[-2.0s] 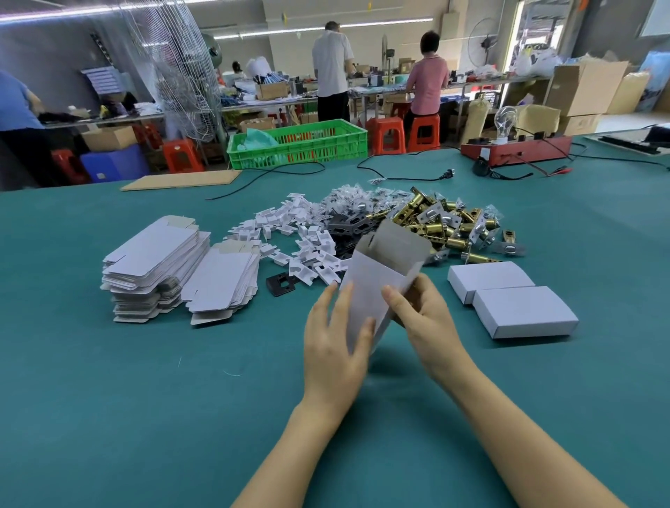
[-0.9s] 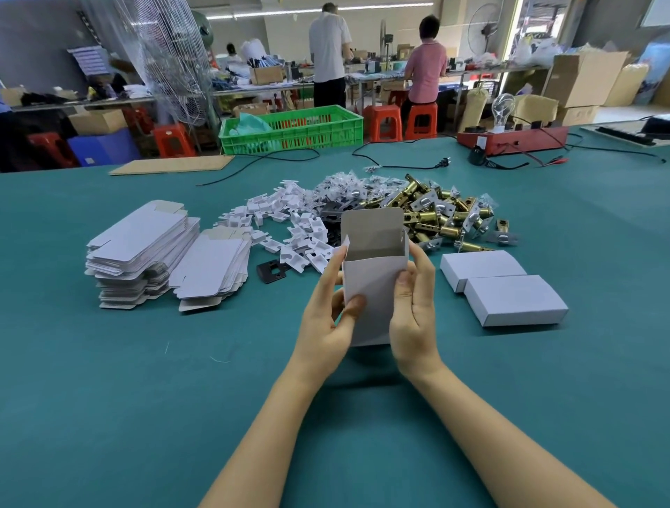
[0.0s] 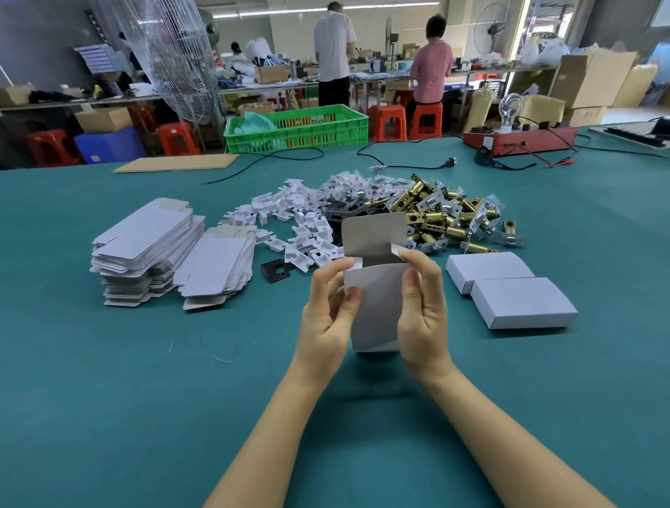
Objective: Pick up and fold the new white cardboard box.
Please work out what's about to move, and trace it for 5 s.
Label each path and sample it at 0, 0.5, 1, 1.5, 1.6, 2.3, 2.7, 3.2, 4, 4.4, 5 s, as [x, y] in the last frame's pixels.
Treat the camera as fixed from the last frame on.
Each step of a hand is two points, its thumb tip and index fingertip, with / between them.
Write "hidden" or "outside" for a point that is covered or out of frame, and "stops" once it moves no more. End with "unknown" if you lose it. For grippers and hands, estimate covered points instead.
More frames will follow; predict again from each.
white cardboard box: [377, 299] [384, 303] [382, 307] [381, 308] [380, 309] [376, 311] [380, 314] [380, 316] [379, 317] [385, 318] [327, 289]
left hand: [358, 286]/[360, 262] [365, 290]/[370, 264] [365, 290]/[367, 258] [366, 289]/[369, 261] [367, 290]/[370, 262] [354, 262]/[362, 249] [362, 269]/[375, 263] [361, 271]/[370, 275] [355, 277]/[371, 275] [378, 279]/[384, 274] [295, 263]/[287, 252]
right hand: [410, 269]/[398, 247] [414, 259]/[419, 240] [405, 263]/[398, 260] [410, 262]/[405, 253] [408, 264]/[403, 252] [394, 266]/[390, 255] [399, 270]/[395, 261] [398, 273]/[394, 262] [400, 272]/[392, 266] [405, 271]/[397, 264] [376, 275]/[365, 266]

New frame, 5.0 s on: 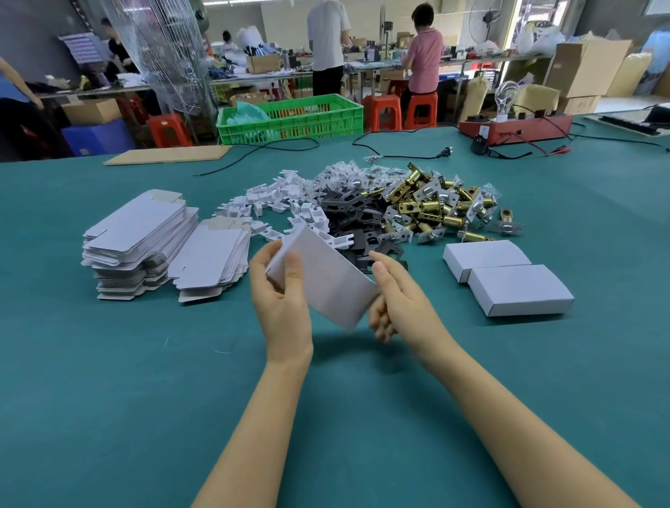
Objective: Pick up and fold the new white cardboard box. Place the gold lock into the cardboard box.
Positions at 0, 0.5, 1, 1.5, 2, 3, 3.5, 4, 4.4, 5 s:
white cardboard box: [325, 278] [378, 276] [355, 284] [351, 289] [331, 277] [335, 275] [334, 274] [334, 273] [334, 274] [349, 276]
gold lock latch: hidden hidden hidden hidden hidden hidden hidden [458, 191] [433, 237] [385, 225]
left hand: [292, 252]/[283, 241] [384, 299]/[389, 282] [343, 277]/[343, 260] [362, 293]/[352, 266] [342, 278]/[330, 266] [346, 276]/[335, 262] [345, 275]/[334, 260] [345, 274]/[332, 260] [345, 277]/[334, 260] [363, 288]/[353, 263]
right hand: [374, 263]/[362, 254] [387, 258]/[366, 272] [372, 284]/[366, 268] [367, 293]/[355, 272] [405, 273]/[404, 267] [408, 216]/[402, 196] [423, 219]/[409, 200] [476, 183]/[486, 187] [447, 206]/[454, 217] [401, 179]/[396, 181]

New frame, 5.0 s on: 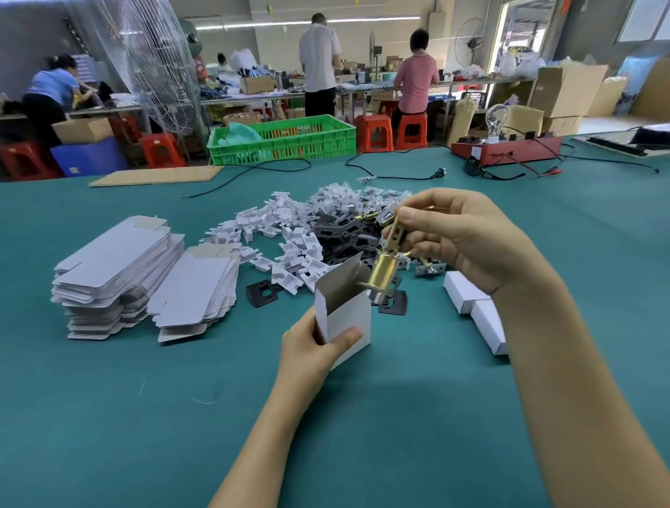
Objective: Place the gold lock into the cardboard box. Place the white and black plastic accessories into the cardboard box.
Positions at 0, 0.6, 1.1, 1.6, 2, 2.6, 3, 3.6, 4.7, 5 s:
white cardboard box: [345, 315] [345, 318] [345, 319] [346, 318] [348, 317] [306, 298] [275, 300] [314, 297] [352, 317] [348, 316]
gold lock latch: [385, 265] [345, 269] [346, 269] hidden hidden hidden hidden hidden hidden hidden
white plastic clip: hidden hidden hidden hidden hidden [336, 271] [336, 271] [342, 265] [360, 284] [358, 284]
left hand: [361, 330]/[350, 301] [359, 327]/[349, 306] [359, 325]/[348, 309] [360, 326]/[350, 309] [361, 326]/[345, 320] [321, 306]/[312, 305] [287, 298]/[280, 316] [329, 306]/[319, 303] [363, 334]/[359, 302] [362, 330]/[355, 299]
right hand: [402, 217]/[397, 216] [343, 233]/[353, 222] [333, 249]/[348, 237] [350, 261]/[354, 257] [369, 265]/[364, 258] [388, 249]/[399, 250] [357, 282]/[360, 280] [346, 266]/[349, 271] [369, 280]/[366, 278] [359, 273]/[353, 275]

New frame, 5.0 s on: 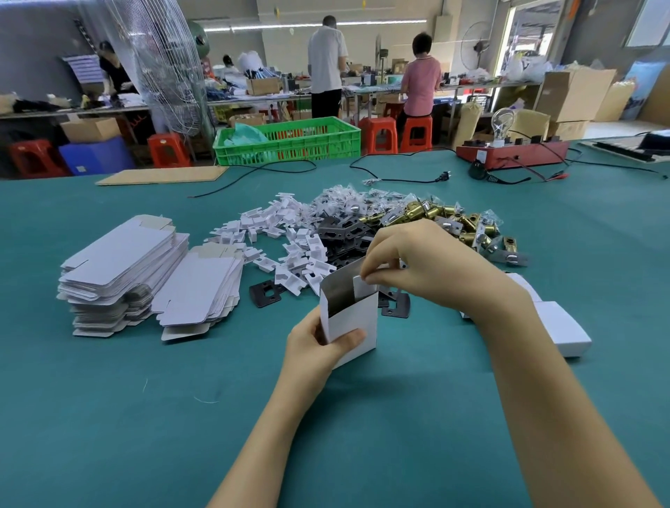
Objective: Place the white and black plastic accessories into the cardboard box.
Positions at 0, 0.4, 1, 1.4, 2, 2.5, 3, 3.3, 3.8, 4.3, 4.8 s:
white cardboard box: [352, 318] [352, 320] [319, 304] [329, 306] [342, 311] [342, 311] [340, 311] [340, 312] [340, 310] [348, 314] [348, 321]
black strike plate: hidden hidden [385, 288] [389, 289] [409, 280] [411, 283] [418, 293] [406, 283] [409, 289] [396, 229] [340, 293]
left hand: [365, 332]/[359, 301] [365, 333]/[357, 304] [333, 312]/[326, 300] [340, 318]/[332, 304] [352, 323]/[343, 302] [353, 324]/[342, 302] [352, 323]/[341, 301] [352, 324]/[341, 301] [351, 323]/[341, 303] [362, 329]/[353, 300] [361, 330]/[355, 304]
right hand: [364, 275]/[357, 277] [384, 265]/[369, 263] [367, 302]/[382, 269] [398, 278]/[397, 280] [422, 278]/[423, 270] [413, 278]/[410, 277] [404, 293]/[407, 290] [411, 279]/[416, 283] [410, 286]/[425, 278] [402, 229]/[395, 219] [349, 270]/[326, 272]

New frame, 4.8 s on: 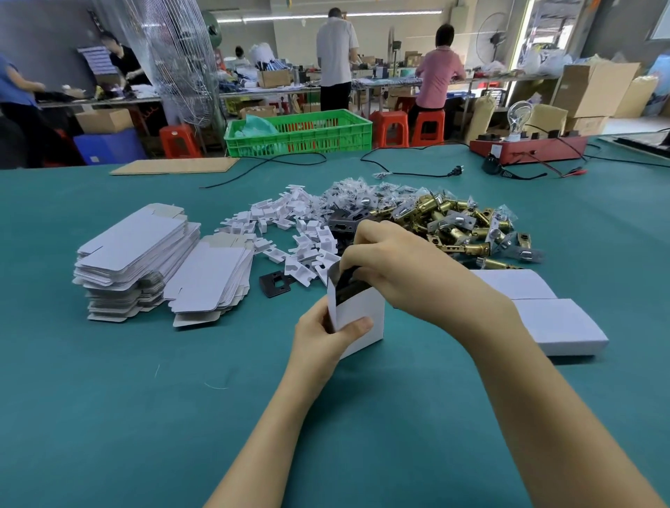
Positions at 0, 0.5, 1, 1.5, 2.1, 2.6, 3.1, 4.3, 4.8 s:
black strike plate: [351, 283] [354, 288] [355, 292] [352, 289] [365, 260] [350, 281] [350, 283] [352, 282] hidden
right hand: [361, 260]/[337, 261] [371, 251]/[353, 252] [398, 255]/[396, 251] [359, 271]/[356, 275] [380, 253]/[379, 248] [380, 265]/[338, 263] [378, 264]/[339, 263] [382, 262]/[343, 262] [378, 266]/[343, 274]

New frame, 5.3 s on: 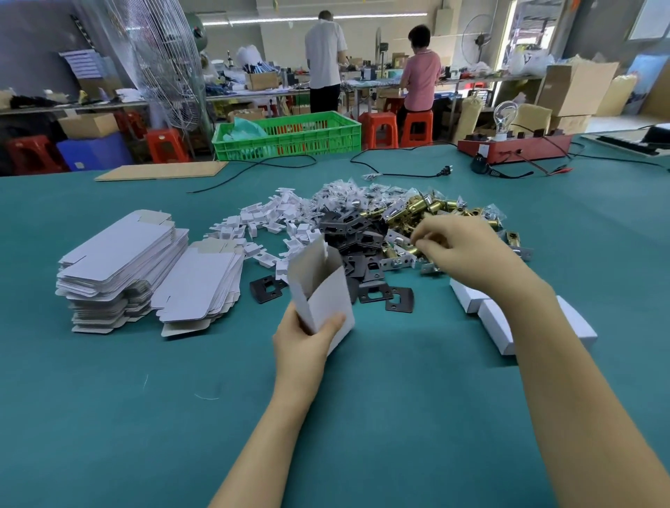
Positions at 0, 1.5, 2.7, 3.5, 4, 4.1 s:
white cardboard box: [325, 297] [303, 295] [341, 299] [333, 306] [334, 301] [338, 301]
small clear bag of screws: hidden hidden [399, 240] [355, 264] [330, 277] [330, 283]
left hand: [343, 313]/[329, 302] [325, 307]/[309, 294] [351, 325]/[341, 295] [348, 320]/[339, 294] [347, 314]/[339, 292] [352, 317]/[345, 293]
right hand: [419, 239]/[409, 245] [377, 207]/[382, 204] [403, 244]/[405, 232] [340, 273]/[336, 273] [348, 238]/[350, 234] [359, 241]/[351, 261]

